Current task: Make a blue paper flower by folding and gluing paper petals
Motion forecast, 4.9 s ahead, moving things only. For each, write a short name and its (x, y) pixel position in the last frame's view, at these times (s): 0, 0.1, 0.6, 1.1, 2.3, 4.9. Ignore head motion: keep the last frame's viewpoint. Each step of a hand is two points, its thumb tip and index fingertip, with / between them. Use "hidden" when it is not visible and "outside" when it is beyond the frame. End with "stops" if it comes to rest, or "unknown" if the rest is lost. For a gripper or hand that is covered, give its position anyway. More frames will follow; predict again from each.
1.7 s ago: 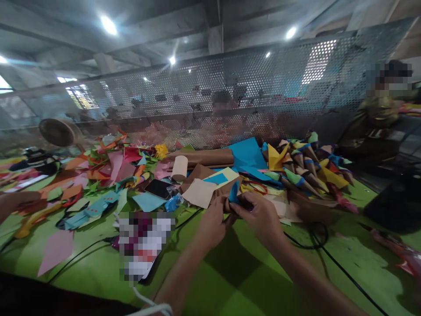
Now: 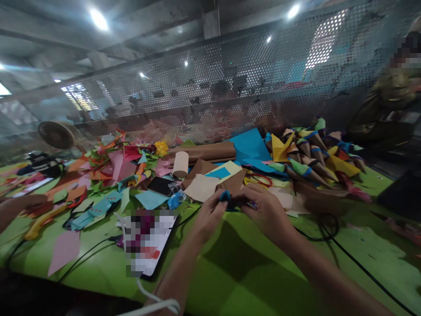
blue paper cone: (226, 197) (224, 196) (231, 200) (232, 201) (227, 209) hidden
pink hot glue gun: (409, 233) (409, 233) (409, 233) (409, 233) (409, 233) (402, 192)
left hand: (226, 200)/(230, 203) (224, 199)/(229, 201) (229, 205)/(233, 197) (235, 206)/(232, 196) (225, 198)/(231, 204) unknown
right hand: (238, 200)/(232, 201) (238, 199)/(234, 197) (241, 203)/(231, 197) (245, 206)/(233, 200) (239, 204)/(229, 205) (367, 195)/(336, 189)

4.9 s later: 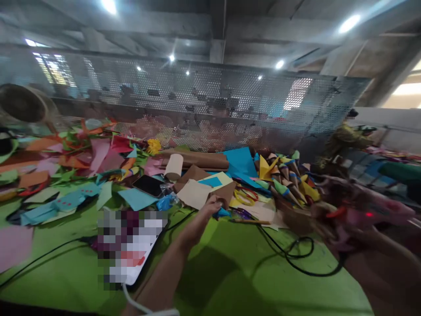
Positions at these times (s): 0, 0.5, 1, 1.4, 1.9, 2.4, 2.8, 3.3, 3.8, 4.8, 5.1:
blue paper cone: hidden (223, 211) (221, 211) (222, 216) (222, 219) (225, 217) (225, 218) (226, 218) (227, 217) stops
pink hot glue gun: (360, 211) (285, 208) (268, 213) (266, 214) (264, 215) stops
right hand: (338, 212)/(316, 206) (273, 217)/(264, 210) (261, 222)/(248, 213) (259, 223)/(246, 210) stops

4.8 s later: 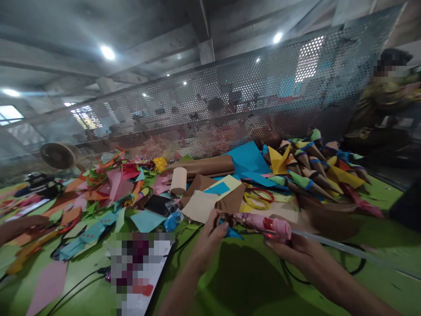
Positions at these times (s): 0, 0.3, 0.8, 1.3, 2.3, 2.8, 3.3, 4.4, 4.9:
right hand: (265, 237)/(254, 215) (264, 238)/(252, 217) (263, 238)/(252, 219) (263, 238)/(252, 220) (264, 236)/(254, 221) (263, 238)/(253, 225) (263, 235)/(251, 219) unknown

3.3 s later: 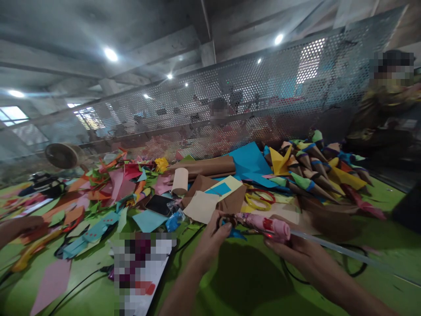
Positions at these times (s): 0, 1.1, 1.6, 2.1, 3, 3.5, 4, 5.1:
blue paper cone: (235, 233) (238, 232) (231, 229) (234, 228) (224, 223) (223, 223) (221, 225) (228, 228)
pink hot glue gun: (268, 227) hidden hidden (276, 226) (379, 235) (414, 260) outside outside
left hand: (229, 223)/(230, 223) (236, 226)/(229, 224) (233, 224)/(224, 226) (230, 220)/(228, 219) (226, 208)/(219, 209) unknown

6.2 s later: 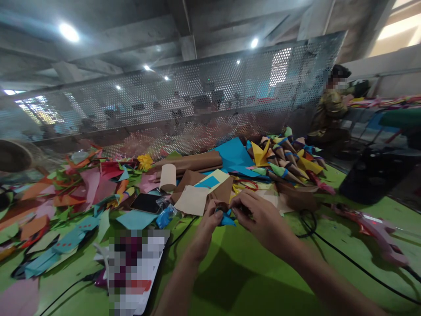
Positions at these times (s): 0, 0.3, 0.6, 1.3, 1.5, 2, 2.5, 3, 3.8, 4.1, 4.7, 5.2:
blue paper cone: (226, 219) (227, 219) (222, 213) (227, 216) (228, 216) (230, 218) (232, 221) (236, 224) (236, 223) (235, 222) (238, 226) (239, 226)
left hand: (222, 210)/(227, 210) (222, 210)/(228, 209) (217, 207)/(222, 208) (222, 210)/(222, 207) (224, 211)/(223, 207) (227, 213)/(225, 207) (231, 218)/(228, 209) (235, 219)/(231, 211) (234, 219)/(230, 211) (234, 218)/(230, 210) (239, 220)/(231, 214) (238, 220)/(232, 211)
right hand: (235, 207)/(233, 212) (237, 206)/(234, 209) (236, 205)/(236, 206) (239, 222)/(230, 214) (239, 222)/(230, 215) (234, 208)/(235, 212) (236, 206)/(234, 209) (239, 211)/(240, 215) (234, 206)/(234, 209) (235, 207)/(232, 208) (234, 204)/(234, 209) (232, 203)/(229, 206)

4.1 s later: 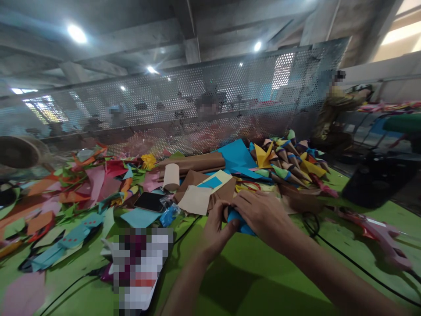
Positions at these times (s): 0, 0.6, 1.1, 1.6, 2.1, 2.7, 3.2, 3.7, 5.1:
blue paper cone: (239, 222) (242, 226) (243, 226) (242, 225) (240, 223) (240, 222) (237, 218) (231, 210) (223, 206)
left hand: (238, 218)/(234, 210) (243, 220)/(235, 214) (243, 220)/(236, 211) (241, 219)/(236, 210) (237, 215)/(234, 207) (239, 218)/(235, 213) (234, 212)/(236, 207) (227, 204)/(230, 208) (217, 204)/(224, 205)
right hand: (239, 207)/(236, 208) (238, 204)/(238, 209) (236, 203)/(233, 206) (236, 203)/(235, 208) (233, 203)/(227, 205) (235, 205)/(236, 208) (235, 202)/(230, 201) (237, 216)/(229, 211) (241, 203)/(237, 204)

